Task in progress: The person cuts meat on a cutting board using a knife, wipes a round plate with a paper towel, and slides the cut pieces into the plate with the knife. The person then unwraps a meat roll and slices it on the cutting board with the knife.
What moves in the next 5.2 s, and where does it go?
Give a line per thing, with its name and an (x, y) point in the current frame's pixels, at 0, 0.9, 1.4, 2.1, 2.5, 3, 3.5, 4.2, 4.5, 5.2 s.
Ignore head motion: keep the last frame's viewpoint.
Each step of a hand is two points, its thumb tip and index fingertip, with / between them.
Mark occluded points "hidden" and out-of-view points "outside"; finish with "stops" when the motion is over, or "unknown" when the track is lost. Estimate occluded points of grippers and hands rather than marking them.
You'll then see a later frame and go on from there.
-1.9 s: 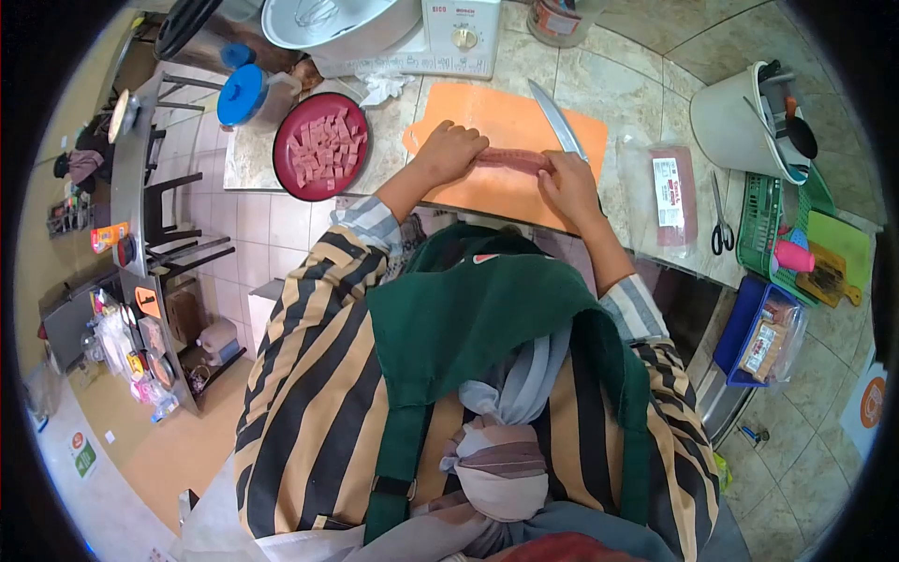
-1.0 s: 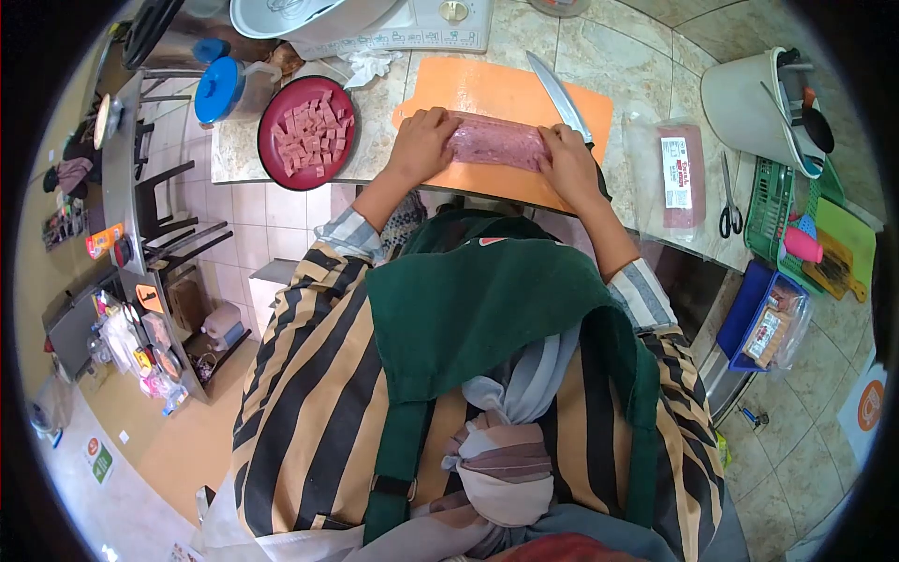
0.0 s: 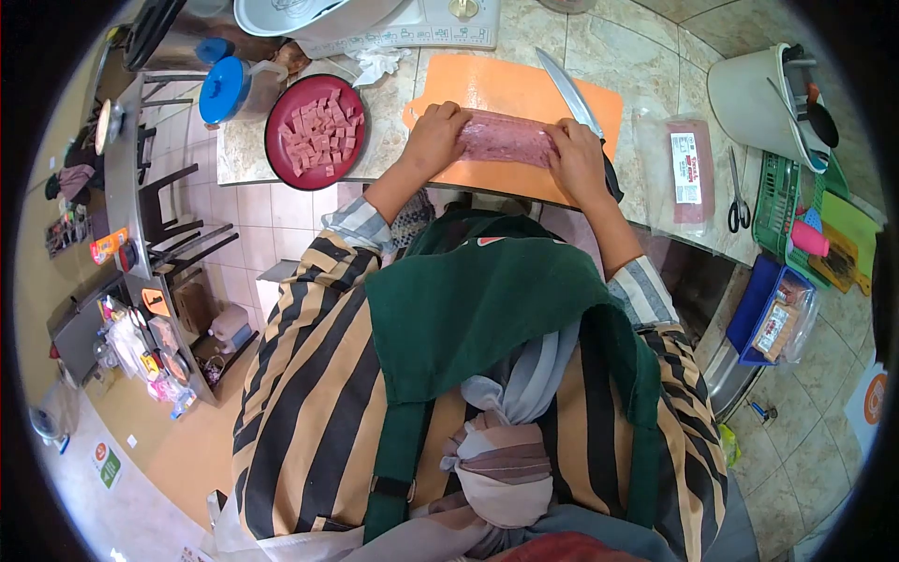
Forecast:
left hand: (460, 145)/(469, 116) (458, 138)/(463, 116) (460, 135)/(464, 119) (466, 137)/(465, 129) (466, 128)/(460, 123) (457, 129)/(465, 113) (457, 129)/(464, 114) (457, 133)/(458, 124) (453, 137)/(453, 126) (450, 130)/(443, 106)
right hand: (549, 150)/(550, 133) (552, 146)/(553, 134) (552, 145)/(552, 134) (514, 133)/(505, 123) (540, 134)/(540, 131) (544, 145)/(544, 127) (548, 145)/(545, 125) (543, 149)/(541, 139) (545, 155)/(545, 145) (551, 135)/(552, 122)

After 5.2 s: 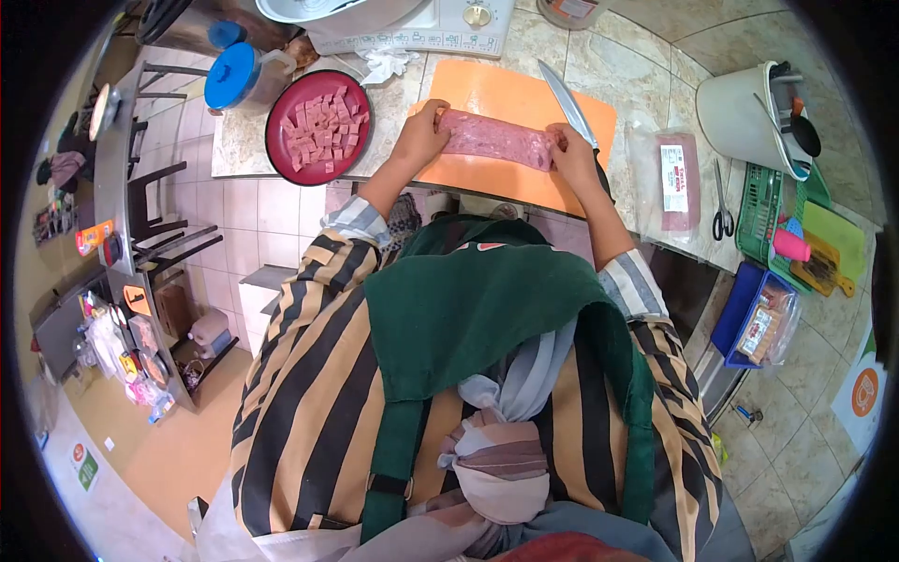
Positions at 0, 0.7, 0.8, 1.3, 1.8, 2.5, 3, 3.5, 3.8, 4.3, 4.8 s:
kitchen knife with black handle: (576, 118) (576, 118) (576, 118) (576, 118) (576, 118) (576, 118) (574, 111) (583, 136) (548, 150) (500, 146) (499, 144)
left hand: (453, 133)/(447, 109) (522, 163)/(534, 126) (522, 164)/(534, 128) (534, 164)/(545, 133) (535, 163)/(546, 133) (453, 149)/(468, 121) (454, 154)/(462, 123) (495, 165)/(500, 127) (481, 161)/(491, 128) (475, 153)/(491, 130) (473, 149)/(489, 130)
right hand: (548, 143)/(549, 130) (545, 165)/(552, 132) (547, 168)/(554, 134) (551, 165)/(555, 146) (547, 158)/(556, 138) (535, 158)/(540, 125) (557, 157)/(567, 125) (584, 172)/(596, 160) (542, 185)/(550, 185) (496, 177)/(507, 182) (497, 177)/(504, 183)

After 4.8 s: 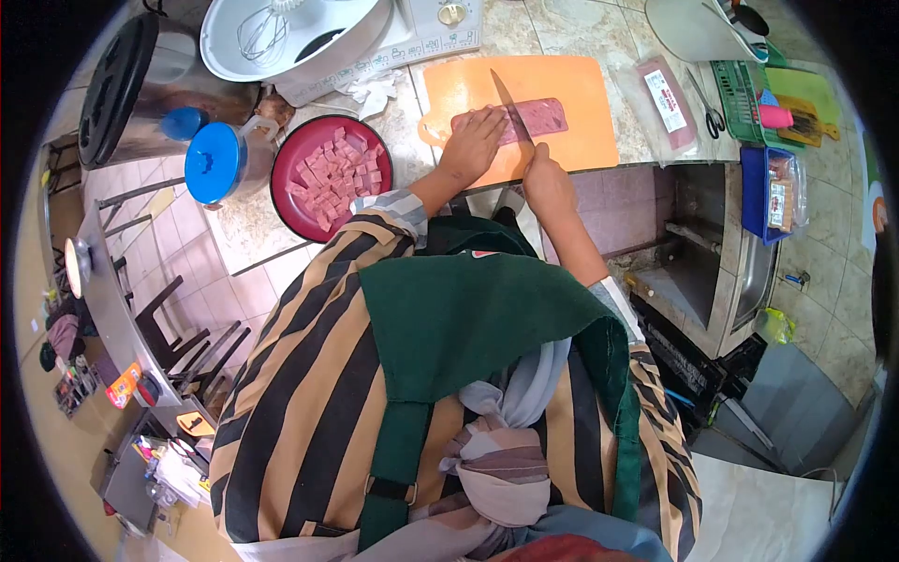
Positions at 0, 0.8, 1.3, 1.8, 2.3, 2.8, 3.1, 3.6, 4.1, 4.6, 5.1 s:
kitchen knife with black handle: (520, 129) (514, 117) (508, 107) (512, 117) (561, 219) (564, 178) (592, 159) (601, 142) (588, 135) (569, 122) (565, 119)
pink slab of meat: (510, 122) (510, 122) (509, 123) (511, 123) (539, 119) (541, 116) (557, 105) (548, 112) stops
left hand: (498, 142)/(505, 119) (499, 142)/(506, 119) (498, 144)/(505, 119) (498, 144)/(506, 120) (531, 111)/(534, 91) (524, 114)/(528, 95) (544, 111)/(545, 86) (531, 126)/(521, 103) (542, 127)/(553, 100) stops
right hand: (534, 160)/(540, 163) (523, 147)/(527, 149) (517, 138)/(522, 140) (521, 151)/(526, 153) (559, 244)/(559, 253) (557, 195)/(551, 199) (592, 182)/(587, 186) (597, 169)/(598, 174) (581, 169)/(582, 174) (569, 155)/(568, 158) (567, 151)/(568, 155)

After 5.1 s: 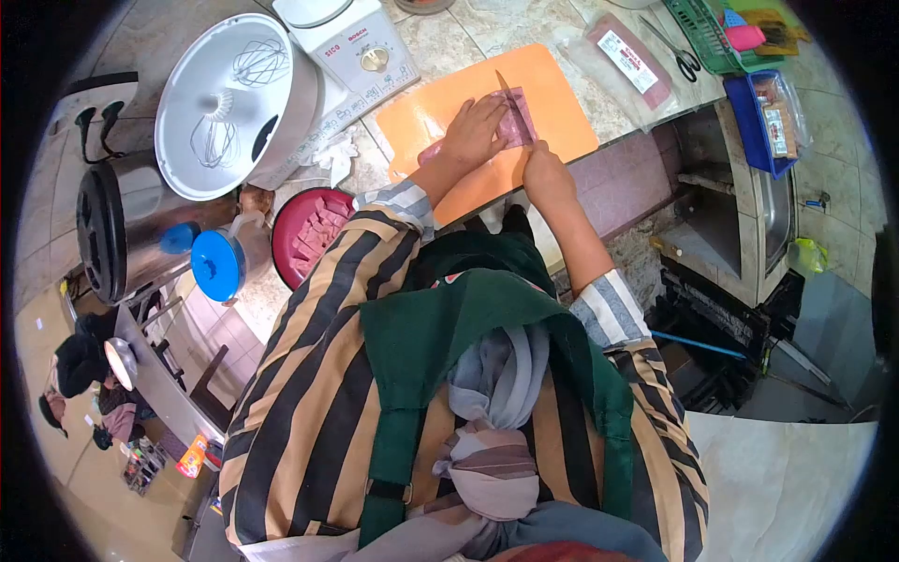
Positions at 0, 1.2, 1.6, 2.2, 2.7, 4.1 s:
right hand: (536, 155)/(540, 156) (525, 149)/(531, 149) (522, 152)/(529, 155) (528, 175)/(534, 177) (535, 157)/(543, 129) (519, 160)/(519, 116)

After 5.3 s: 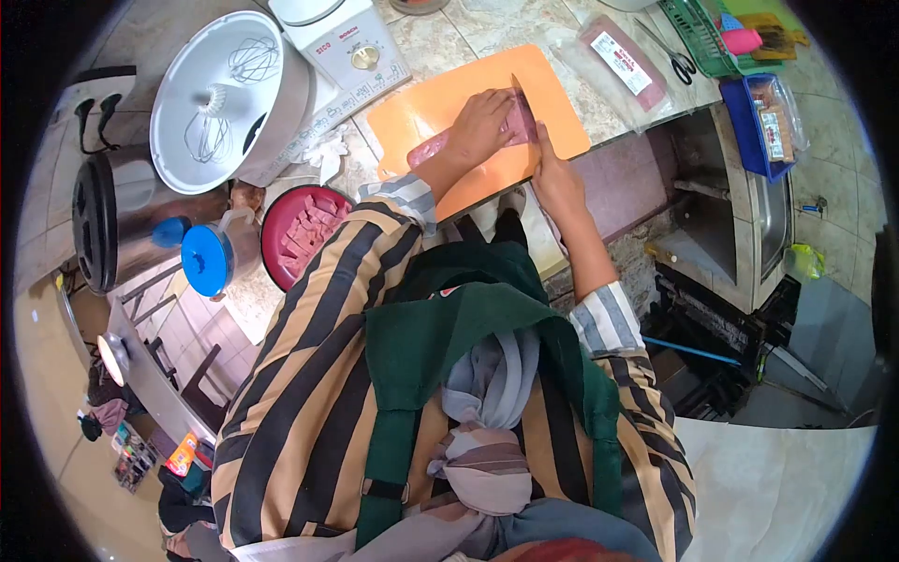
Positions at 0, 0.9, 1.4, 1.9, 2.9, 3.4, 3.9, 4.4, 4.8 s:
kitchen knife with black handle: (531, 125) (521, 120) (523, 125) (524, 130) (526, 166) (554, 215) (561, 90) (526, 88) (517, 86)
left hand: (513, 132)/(513, 102) (510, 132)/(510, 99) (508, 133)/(508, 100) (509, 132)/(508, 101) (510, 134)/(512, 104) (506, 131)/(510, 102) (517, 129)/(479, 96) (521, 108)/(473, 96) (521, 100)/(485, 98)
right hand: (541, 161)/(544, 121) (527, 148)/(530, 108) (529, 159)/(533, 115) (524, 168)/(533, 121) (528, 228)/(542, 179) (562, 243)/(569, 208) (593, 106)/(584, 96) (564, 96)/(548, 87) (556, 88)/(542, 80)

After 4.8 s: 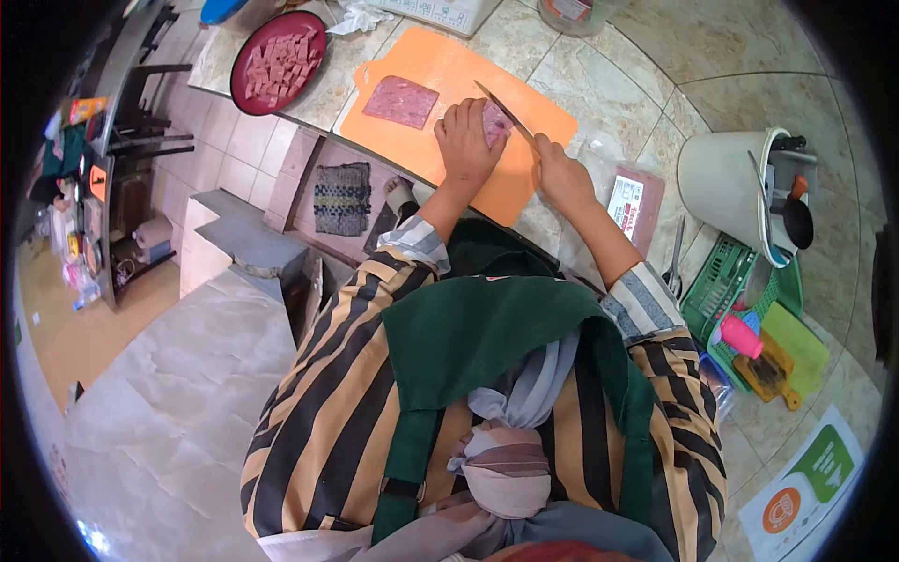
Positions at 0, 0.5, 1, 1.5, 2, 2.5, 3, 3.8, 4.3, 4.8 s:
kitchen knife with black handle: (518, 125) (507, 117) (500, 117) (494, 111) (511, 130) (508, 120) (496, 120) (489, 118) (509, 141) (506, 129)
right hand: (543, 160)/(542, 144) (536, 153)/(527, 123) (528, 155)/(529, 141) (514, 143)/(522, 137) (531, 163)/(538, 154) (532, 154)/(538, 146) (521, 154)/(530, 147) (509, 153)/(518, 142) (526, 173)/(536, 165) (527, 162)/(536, 157)

